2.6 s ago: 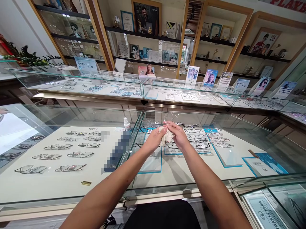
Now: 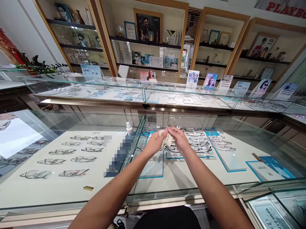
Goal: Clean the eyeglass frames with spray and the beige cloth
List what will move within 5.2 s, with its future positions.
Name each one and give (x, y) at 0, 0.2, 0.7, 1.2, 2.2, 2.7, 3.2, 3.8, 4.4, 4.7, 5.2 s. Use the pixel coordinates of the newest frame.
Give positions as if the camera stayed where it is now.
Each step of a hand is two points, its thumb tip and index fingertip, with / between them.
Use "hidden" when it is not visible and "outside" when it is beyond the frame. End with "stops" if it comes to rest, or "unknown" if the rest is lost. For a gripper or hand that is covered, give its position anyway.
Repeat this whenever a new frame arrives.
beige cleaning cloth: (166, 139) (167, 139) (166, 141) (174, 174) (174, 171) stops
thin silver-rimmed eyeglasses: (171, 127) (171, 126) (181, 120) (178, 122) (169, 128) (160, 99) (162, 93) (161, 96) stops
left hand: (169, 131)/(170, 136) (169, 132)/(169, 137) (166, 134)/(167, 137) (183, 159)/(182, 163) (166, 132)/(160, 124) (156, 104)/(140, 93) (155, 100)/(139, 88) (155, 100)/(144, 90) (156, 101)/(145, 93) (156, 102)/(143, 93) (155, 101)/(142, 92)
right hand: (169, 130)/(168, 132) (169, 129)/(169, 130) (183, 122)/(182, 124) (181, 123)/(178, 126) (175, 131)/(176, 126) (167, 109)/(181, 98) (170, 99)/(181, 91) (169, 102)/(182, 98) (170, 102)/(181, 97) stops

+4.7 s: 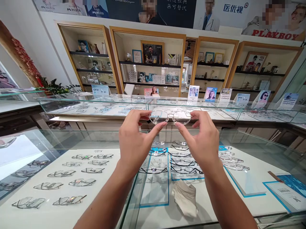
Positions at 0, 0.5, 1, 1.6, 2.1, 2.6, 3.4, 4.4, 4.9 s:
left hand: (166, 123)/(153, 114) (165, 122)/(152, 114) (165, 122)/(155, 113) (166, 124)/(157, 114) (165, 121)/(154, 111) (163, 120)/(150, 109) (164, 121)/(152, 109) (171, 128)/(167, 115) (171, 129)/(168, 114)
right hand: (179, 122)/(189, 116) (177, 122)/(187, 116) (180, 121)/(190, 115) (178, 121)/(187, 115) (179, 120)/(189, 110) (192, 112)/(189, 112) (192, 111)/(184, 114) (176, 124)/(176, 129) (177, 124)/(176, 128)

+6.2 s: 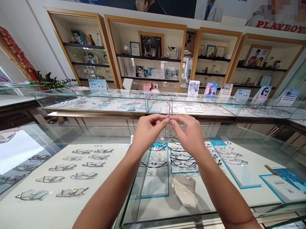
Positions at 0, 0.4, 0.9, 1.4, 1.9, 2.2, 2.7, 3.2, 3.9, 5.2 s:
thin silver-rimmed eyeglasses: (170, 113) (161, 137) (156, 156) stops
eyeglasses with black temples: hidden hidden hidden hidden (156, 148) (157, 143) (170, 131) (166, 141) stops
left hand: (171, 120)/(170, 121) (158, 139)/(158, 140) (156, 158)/(157, 152) unknown
right hand: (172, 121)/(167, 121) (176, 119)/(189, 134) (179, 118)/(195, 133) (177, 120)/(196, 135) (174, 121)/(195, 138) (174, 122)/(196, 137) (178, 122)/(189, 135) (169, 147)/(169, 149) (173, 147)/(174, 149) (168, 148)/(168, 143)

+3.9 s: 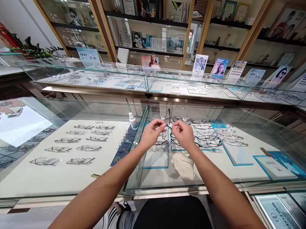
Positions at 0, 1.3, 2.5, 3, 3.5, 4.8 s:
eyeglasses with black temples: (169, 122) (167, 120) (166, 120) (170, 122) (177, 122) (171, 119)
small white spray bottle: (133, 121) (133, 121) (133, 121) (133, 121) (132, 121) (150, 125)
left hand: (167, 124)/(165, 125) (164, 123)/(163, 124) (164, 124)/(162, 125) (165, 126)/(167, 125) (137, 118)/(127, 112) (144, 113)/(154, 130)
right hand: (174, 127)/(174, 129) (168, 128)/(168, 123) (164, 131)/(164, 123) (169, 128)/(166, 124) (177, 125)/(173, 124) (171, 124)/(166, 128)

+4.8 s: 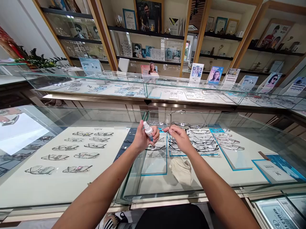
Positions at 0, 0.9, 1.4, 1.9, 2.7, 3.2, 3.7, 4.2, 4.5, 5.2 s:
beige cleaning cloth: (181, 171) (181, 171) (181, 171) (181, 171) (181, 171) (181, 171) (181, 171) (181, 171) (183, 172) (165, 137)
eyeglasses with black temples: (169, 124) (167, 125) (166, 127) (162, 130) (170, 125) (172, 124) (174, 123) (178, 121) (183, 119) (182, 118)
small white spray bottle: (149, 130) (148, 131) (152, 131) (155, 132) (155, 133) (133, 124) (132, 126) (131, 128) stops
left hand: (143, 119)/(152, 135) (141, 117)/(151, 136) (153, 123)/(157, 134) (157, 126)/(155, 137) (161, 130)/(156, 136) (140, 123)/(138, 123) unknown
right hand: (169, 129)/(164, 133) (168, 130)/(163, 134) (166, 132)/(162, 138) (163, 136)/(160, 143) (171, 128)/(166, 131) (174, 127)/(168, 129) (174, 126)/(169, 129) (179, 123)/(173, 125) (182, 121)/(177, 122) (183, 121)/(178, 122)

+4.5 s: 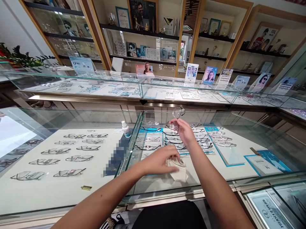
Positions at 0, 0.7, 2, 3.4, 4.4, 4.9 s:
beige cleaning cloth: (177, 170) (160, 137) (158, 127) (155, 127) stops
eyeglasses with black temples: (176, 118) (176, 118) (162, 126) (159, 129) stops
left hand: (178, 169)/(178, 163) (160, 130)/(161, 128) (152, 126)/(153, 125) (159, 132)/(159, 127) (156, 128)/(158, 127) (151, 123)/(156, 126)
right hand: (176, 121)/(172, 122) (177, 120)/(172, 122) (163, 132)/(159, 137) (161, 135)/(159, 140) (161, 134)/(159, 140) (158, 136)/(156, 141)

